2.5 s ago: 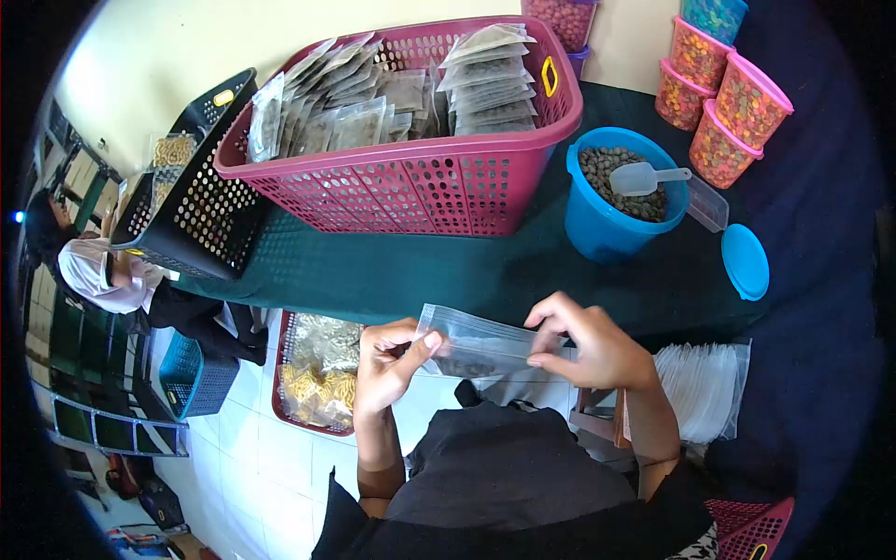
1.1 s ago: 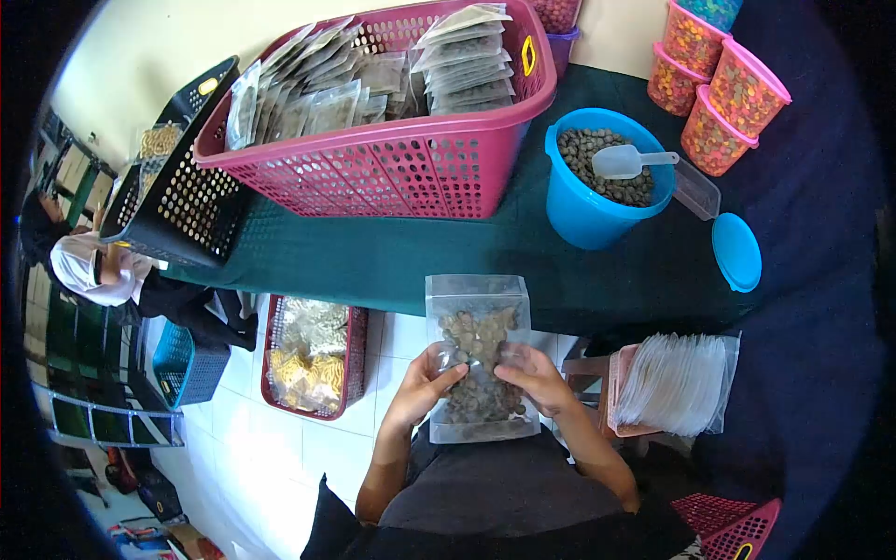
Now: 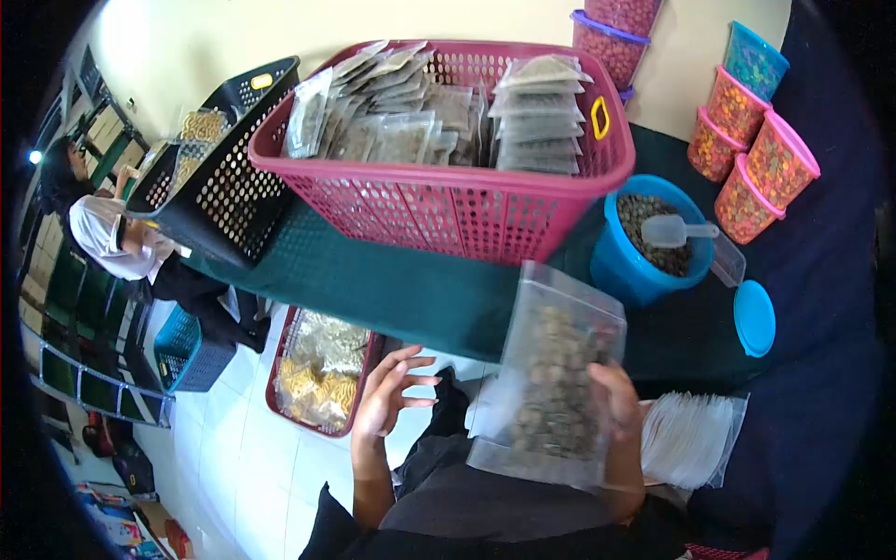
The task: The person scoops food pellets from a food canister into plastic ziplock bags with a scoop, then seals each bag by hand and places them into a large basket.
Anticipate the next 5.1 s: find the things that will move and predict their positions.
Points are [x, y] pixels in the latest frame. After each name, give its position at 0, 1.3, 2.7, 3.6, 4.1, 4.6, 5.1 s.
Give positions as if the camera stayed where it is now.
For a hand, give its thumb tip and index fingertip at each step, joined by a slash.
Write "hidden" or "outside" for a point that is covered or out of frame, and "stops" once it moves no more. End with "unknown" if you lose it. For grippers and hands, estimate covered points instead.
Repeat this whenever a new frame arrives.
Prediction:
clear ziplock bag of brown pellets: [550, 378] [480, 143] [440, 132] [434, 143] [436, 146] [467, 170] [467, 170]
bunch of filled ziplock bags: [539, 98] [539, 98] [551, 102] [547, 105] [553, 111] [556, 122] [543, 110]
left hand: [402, 363]/[417, 349] [351, 256]/[369, 253] [558, 66]/[527, 54] [544, 81]/[529, 86] [530, 54]/[536, 81] [513, 71]/[524, 89] [512, 72]/[523, 85]
right hand: [591, 368]/[570, 344] [462, 133]/[475, 104] [476, 146]/[467, 120] [477, 152]/[467, 128] [476, 158]/[468, 130] [534, 116]/[529, 110] [548, 124]/[529, 69]

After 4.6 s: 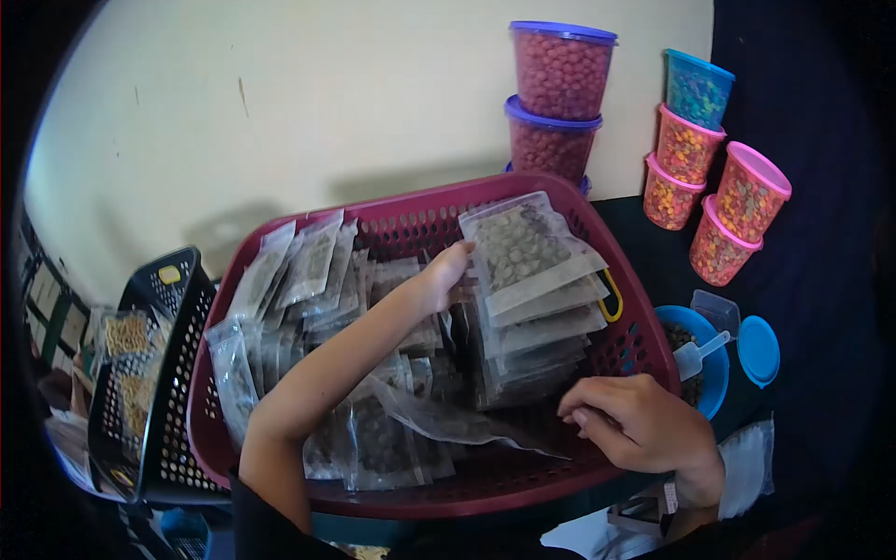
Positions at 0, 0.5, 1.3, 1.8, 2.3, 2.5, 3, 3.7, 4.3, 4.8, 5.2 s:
left hand: [472, 241]/[487, 255] [471, 241]/[486, 250] [487, 232]/[523, 264] [502, 209]/[529, 231] [491, 241]/[522, 250] [507, 235]/[538, 247] [493, 218]/[488, 223] [484, 205]/[492, 222] [487, 235]/[525, 248] [496, 270]/[531, 292] [481, 283]/[530, 315]
right hand: [581, 426]/[570, 412] [557, 344]/[517, 273] [552, 341]/[538, 259] [540, 324]/[540, 271] [543, 309]/[548, 261] [542, 299]/[552, 249] [561, 310]/[556, 281] [547, 276]/[563, 245] [513, 223]/[545, 201] stops

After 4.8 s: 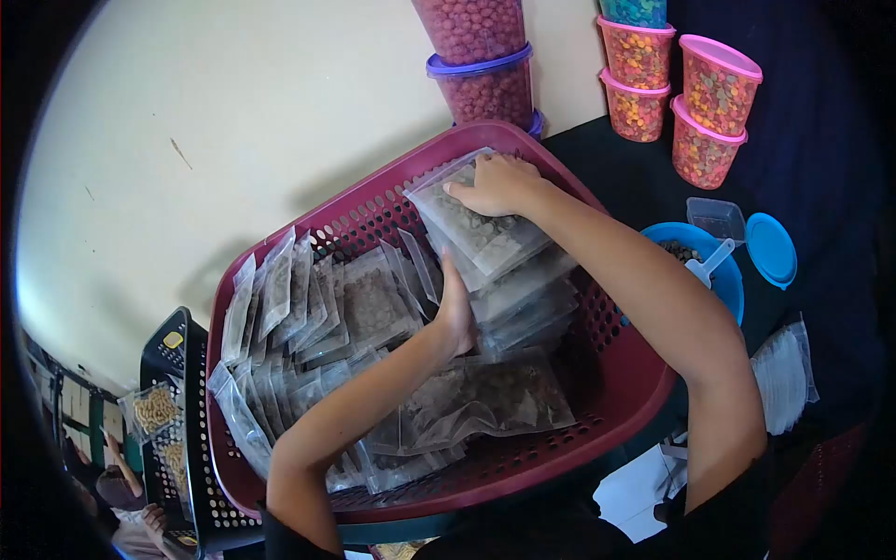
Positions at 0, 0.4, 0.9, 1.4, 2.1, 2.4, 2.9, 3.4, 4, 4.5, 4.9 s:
bunch of filled ziplock bags: [496, 241] [490, 241] [490, 234] [496, 230] [487, 238] [484, 234] [478, 237] [478, 238] [471, 240] [467, 242] [479, 236]
left hand: [440, 242]/[495, 251] [429, 259]/[500, 276] [409, 218]/[474, 220] [420, 164]/[402, 198] [421, 166]/[396, 201] [412, 180]/[407, 209] [429, 192]/[448, 207] [403, 215]/[431, 220] [410, 204]/[453, 225] [433, 202]/[433, 195] [437, 171]/[469, 175]
right hand: [448, 186]/[489, 157] [447, 186]/[485, 156] [441, 183]/[483, 154] [435, 189]/[466, 140] [431, 203]/[461, 157] [431, 199]/[463, 156] [533, 268]/[497, 231] [540, 303]/[492, 221] [521, 302]/[494, 223] [499, 267]/[479, 212] [522, 213]/[494, 186]

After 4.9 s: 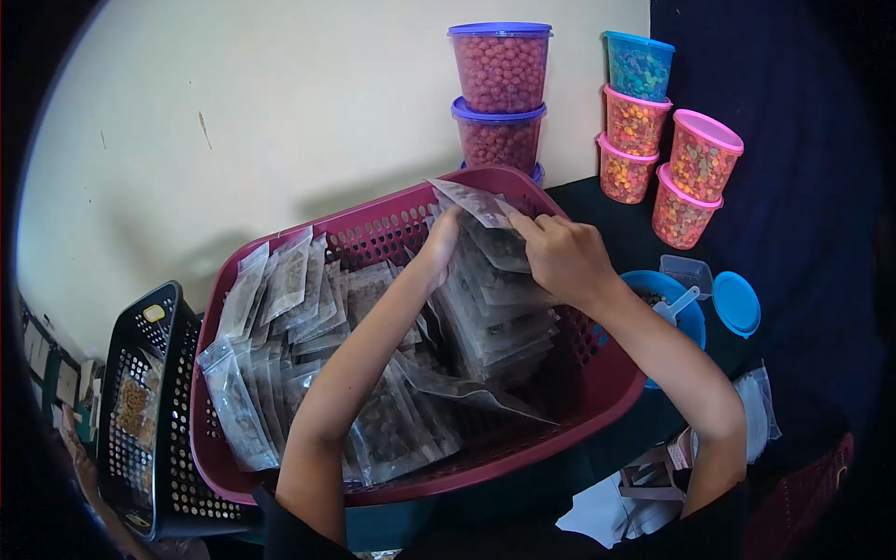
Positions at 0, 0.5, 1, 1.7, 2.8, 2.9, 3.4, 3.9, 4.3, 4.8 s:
bunch of filled ziplock bags: [494, 256] [491, 263] [489, 269] [481, 266] [487, 273] [488, 270] [465, 238] [395, 228] [394, 236] [366, 229]
left hand: [466, 199]/[488, 208] [441, 222]/[451, 224] [427, 217]/[420, 219] [429, 221]/[415, 228] [446, 234]/[432, 258] [443, 233]/[433, 260] [420, 183]/[450, 206] [319, 196]/[363, 188] [311, 202]/[354, 198] [281, 208]/[328, 199]
right hand: [535, 241]/[517, 217] [533, 266]/[527, 253] [527, 279]/[520, 269] [526, 287]/[516, 258] [477, 227]/[499, 244] [474, 223]/[485, 256] [453, 182]/[479, 192] [513, 334]/[471, 282] [518, 317]/[496, 299] [482, 278]/[499, 251]

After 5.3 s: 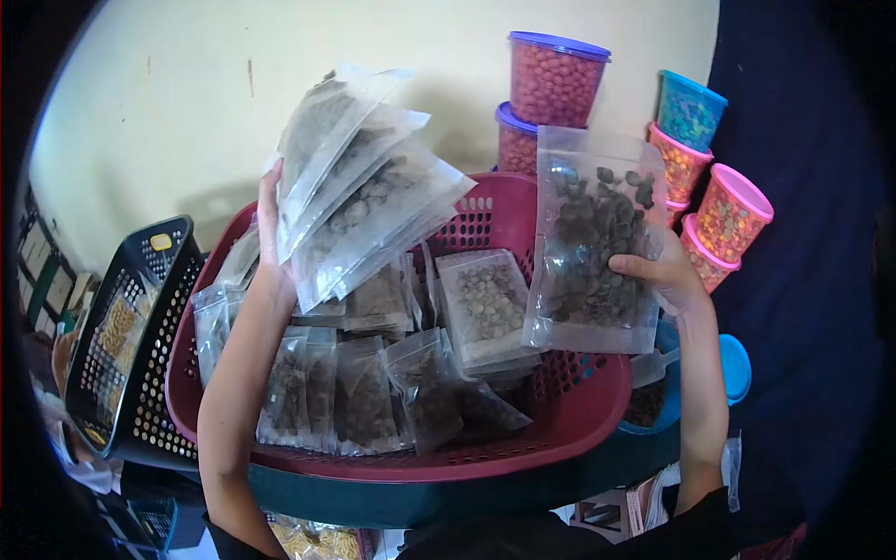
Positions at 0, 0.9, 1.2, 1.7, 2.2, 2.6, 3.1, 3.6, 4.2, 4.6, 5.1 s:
bunch of filled ziplock bags: [361, 193] [378, 200] [379, 203] [388, 214] [396, 218] [477, 241] [497, 264] [500, 278] [496, 274] [500, 270] [506, 262]
clear ziplock bag of brown pellets: [595, 241] [518, 260] [503, 290] [490, 305] [495, 301] hidden hidden hidden hidden hidden hidden
clear ziplock bag of brown pellets: hidden hidden hidden hidden hidden hidden [493, 239] [502, 257] [500, 250] [497, 248] [503, 240]
left hand: [275, 156]/[335, 152] [290, 165]/[348, 163] [295, 166]/[349, 166] [307, 174]/[358, 178] [321, 180]/[369, 183] [428, 205]/[455, 222] [459, 224]/[491, 235] [449, 219]/[474, 235] [444, 199]/[467, 211] [461, 244]/[436, 226] [510, 327]/[458, 236]
right hand: [614, 254]/[624, 184] [517, 238]/[509, 230] [501, 264]/[515, 249] [470, 304]/[503, 270] [469, 245]/[453, 245] [524, 182]/[491, 207] [512, 250]/[511, 207] [543, 303]/[524, 262] [506, 310]/[508, 250] [512, 276]/[514, 230] [521, 313]/[507, 244]

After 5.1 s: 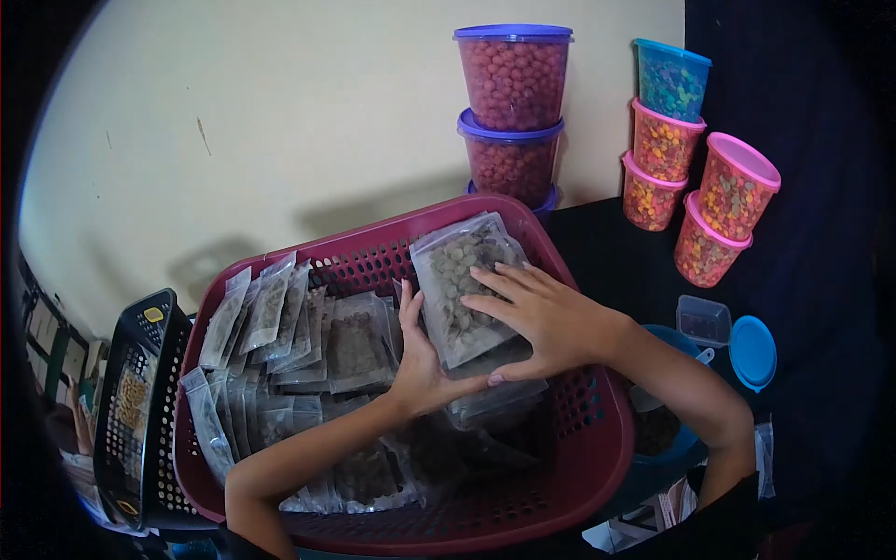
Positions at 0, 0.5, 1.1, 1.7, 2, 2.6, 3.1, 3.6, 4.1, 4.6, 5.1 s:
bunch of filled ziplock bags: [476, 315] [469, 315] [475, 332] [481, 320] [481, 349] [471, 332] [475, 322] [476, 318] [474, 311] stops
clear ziplock bag of brown pellets: [469, 290] [465, 286] [479, 287] [487, 230] [478, 251] [472, 288] [469, 287] [464, 293] stops
clear ziplock bag of brown pellets: [428, 458] [428, 458] [428, 458] [428, 458] [428, 458] [428, 458] [428, 458] [428, 458] [418, 441] [323, 445] [381, 439]
left hand: [492, 384]/[417, 292] [403, 286]/[413, 286] [413, 255]/[455, 258] [485, 317]/[430, 271] [485, 319]/[446, 285] [412, 261]/[458, 263] [425, 261]/[460, 259] [391, 310]/[367, 295] [386, 407]/[379, 401] [246, 428]/[250, 420] [172, 537]/[172, 516]
right hand: [498, 374]/[472, 297] [513, 360]/[486, 298] [504, 311]/[488, 280] [537, 242]/[530, 223] [505, 278]/[506, 262] [490, 341]/[486, 313] [459, 306]/[479, 248] [453, 298]/[480, 237] [438, 373]/[450, 287] [341, 460]/[333, 401] [358, 444]/[373, 413]

